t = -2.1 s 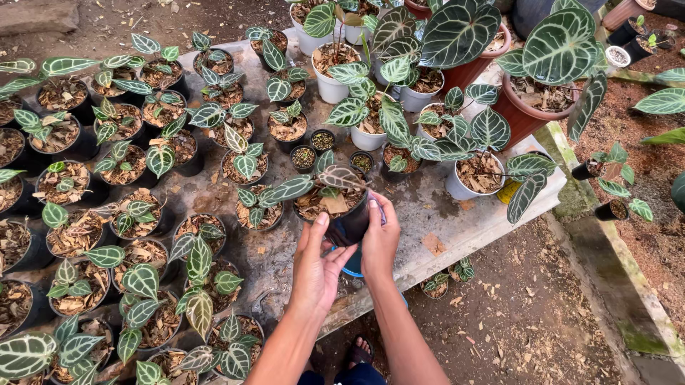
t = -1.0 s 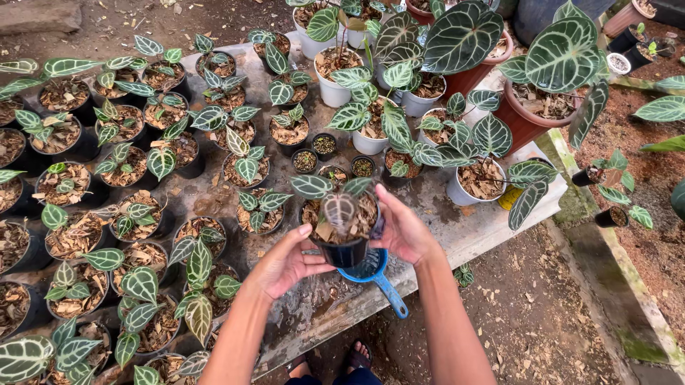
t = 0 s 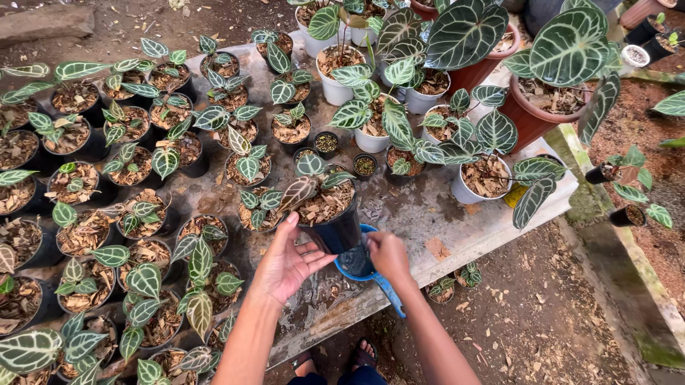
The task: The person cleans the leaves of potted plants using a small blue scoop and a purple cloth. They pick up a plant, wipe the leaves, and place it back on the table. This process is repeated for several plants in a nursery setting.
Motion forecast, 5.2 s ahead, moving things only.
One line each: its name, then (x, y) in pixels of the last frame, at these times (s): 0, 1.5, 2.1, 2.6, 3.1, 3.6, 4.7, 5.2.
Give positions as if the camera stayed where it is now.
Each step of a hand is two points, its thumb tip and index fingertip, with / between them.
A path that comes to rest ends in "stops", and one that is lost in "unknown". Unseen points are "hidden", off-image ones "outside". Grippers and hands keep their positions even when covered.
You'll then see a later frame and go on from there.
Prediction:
black potted plant with one brown leaf and two green leaves: (330, 211) (335, 206) (342, 208) (335, 199) (328, 202) (336, 209) (342, 229) (347, 210)
small purple cloth: hidden (372, 214) (369, 207) (367, 201) (358, 218) hidden (384, 244) (378, 243)
left hand: (294, 217)/(308, 226) (328, 217)/(324, 208) (328, 217)/(326, 207) (326, 215)/(323, 203) (317, 218)/(320, 209) (314, 226)/(322, 226) (303, 227)/(316, 219) (338, 234)/(315, 224)
right hand: (370, 239)/(369, 234) (364, 213)/(366, 209) (378, 182)/(364, 174) (367, 214)/(369, 195) (358, 236)/(362, 214) (367, 223)/(357, 216) (386, 207)/(363, 221) (387, 215)/(371, 220)

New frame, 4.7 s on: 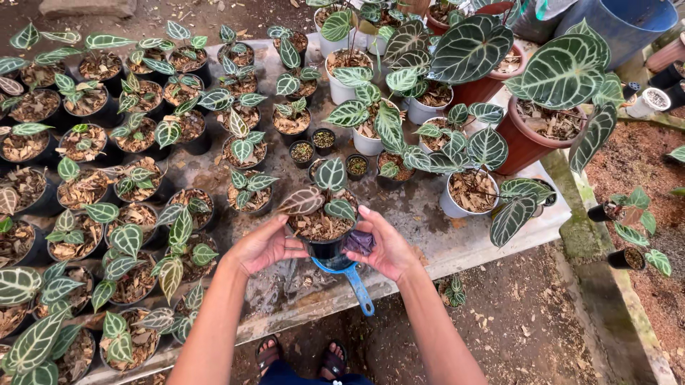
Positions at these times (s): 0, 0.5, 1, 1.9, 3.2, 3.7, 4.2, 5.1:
black potted plant with one brown leaf and two green leaves: (323, 222) (332, 206) (307, 204) (293, 195) (309, 195) (313, 198) (320, 209) (312, 210)
small purple cloth: (361, 243) (364, 243) (353, 229) (330, 201) hidden (354, 217) (353, 240) (351, 278)
left hand: (285, 215)/(303, 211) (317, 226)/(303, 217) (277, 207)/(294, 213) (285, 206)/(287, 206) (286, 203)/(300, 206) (288, 206)/(302, 213) (275, 199)/(310, 218) (290, 223)/(301, 219)
right hand: (366, 206)/(345, 219) (367, 215)/(356, 220) (354, 257)/(355, 252) (313, 207)/(330, 183) (345, 194)/(341, 181) (351, 200)/(346, 186) (349, 209)/(335, 206) (340, 287)/(345, 264)

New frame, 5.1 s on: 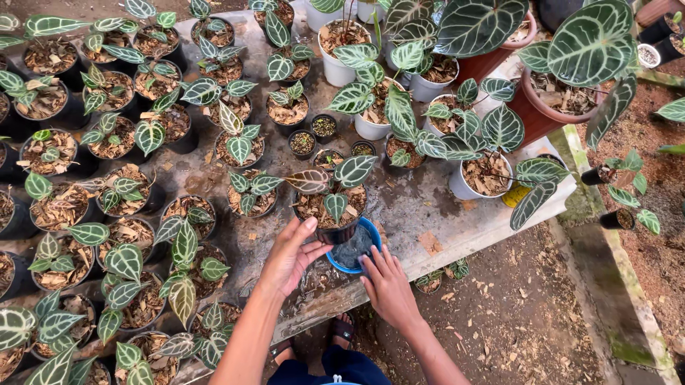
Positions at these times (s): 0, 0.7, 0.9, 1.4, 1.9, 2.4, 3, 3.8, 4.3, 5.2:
black potted plant with one brown leaf and two green leaves: (331, 205) (329, 237) (328, 249) (282, 295) outside outside outside outside outside hidden
left hand: (311, 222)/(319, 215) (310, 260)/(312, 242) (309, 272)/(309, 250) (260, 334)/(261, 298) outside outside outside outside outside unknown
right hand: (362, 278)/(364, 255) (380, 224)/(366, 231) (371, 235)/(361, 240) (327, 277)/(319, 276) outside/(166, 382) outside outside outside outside unknown

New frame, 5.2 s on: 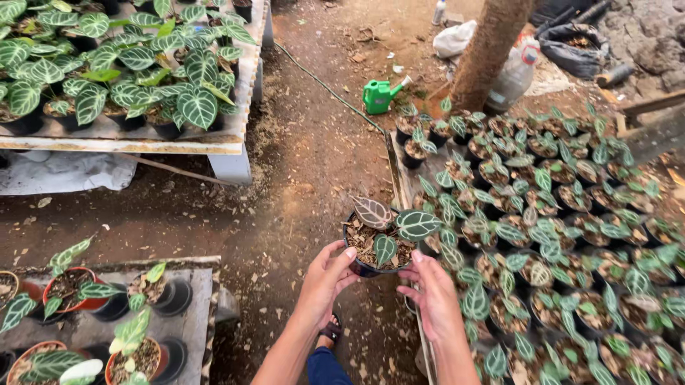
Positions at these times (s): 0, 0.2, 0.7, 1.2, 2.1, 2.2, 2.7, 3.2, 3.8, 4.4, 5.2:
black potted plant with one brown leaf and two green leaves: (380, 243) (370, 190) (354, 128) (379, 106) (459, 69) (458, 64) (480, 38) (481, 24) (519, 36) (565, 47) (611, 49)
black potted plant with a large yellow-green veined leaf: hidden hidden hidden hidden (597, 114) (597, 114) (597, 114) (597, 114) (597, 114) (597, 114) (566, 118)
left hand: (348, 252)/(349, 242) (342, 194)/(342, 191) (333, 123)/(329, 131) (356, 94)/(358, 102) (432, 42)/(431, 48) (431, 38)/(430, 42) (456, 7)/(460, 14) (468, 11)/(472, 19) (505, 26)/(508, 33) (552, 60)/(554, 66) (557, 110)/(559, 115)
right hand: (421, 256)/(410, 263) (406, 197)/(398, 209) (384, 124)/(378, 132) (402, 107)/(397, 113) (475, 79)/(469, 82) (474, 74)/(468, 77) (487, 54)/(482, 57) (475, 53)/(471, 54) (507, 65)/(504, 68) (546, 76)/(544, 79) (585, 85)/(579, 86)

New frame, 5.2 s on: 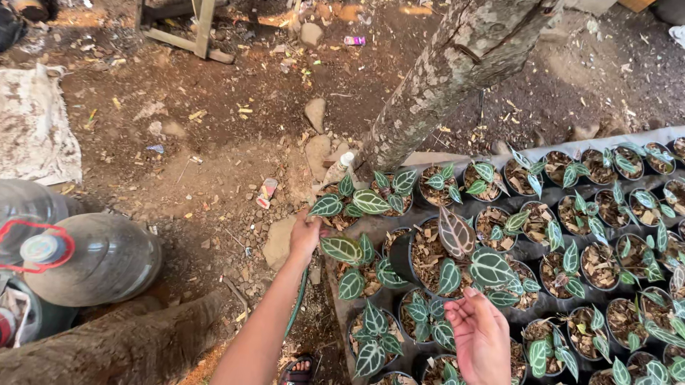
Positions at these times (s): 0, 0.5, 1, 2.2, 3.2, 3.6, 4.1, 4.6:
black potted plant with one brown leaf and two green leaves: (437, 257) (426, 232) (363, 193) (354, 202) (354, 215) (354, 215) hidden hidden
black potted plant with a large yellow-green veined leaf: (340, 209) (334, 206) (262, 205) (282, 239) (432, 383) outside outside outside
left hand: (318, 218)/(312, 206) (314, 214)/(316, 209) (243, 228)/(248, 222) (259, 263)/(265, 258) (388, 383)/(381, 352) outside outside outside
right hand: (475, 292)/(466, 296) (459, 265)/(450, 269) (385, 211)/(379, 216) (374, 214)/(373, 215) outside outside outside outside

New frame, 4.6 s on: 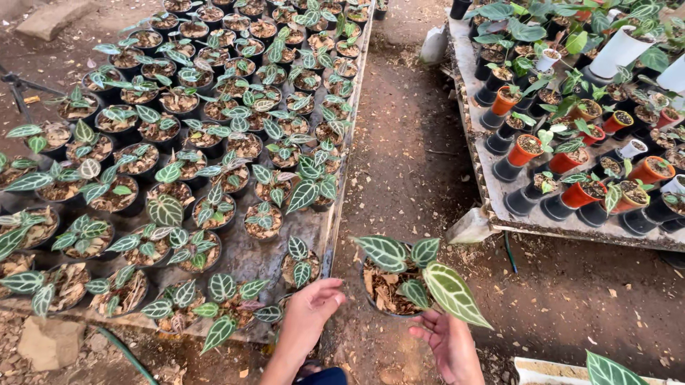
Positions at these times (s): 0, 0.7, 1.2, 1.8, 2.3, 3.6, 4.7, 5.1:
black potted plant with a large yellow-green veined leaf: (396, 284) (466, 189) (479, 131) (466, 78) (439, 39) outside outside outside
left hand: (339, 298)/(341, 283) (436, 176)/(428, 180) (485, 133)/(449, 137) (474, 79)/(449, 90) (444, 38)/(429, 50) outside/(383, 8) outside outside
right hand: (452, 303)/(429, 296) (515, 197)/(486, 201) (511, 148)/(488, 154) (492, 91)/(480, 94) (469, 65)/(464, 71) outside outside outside

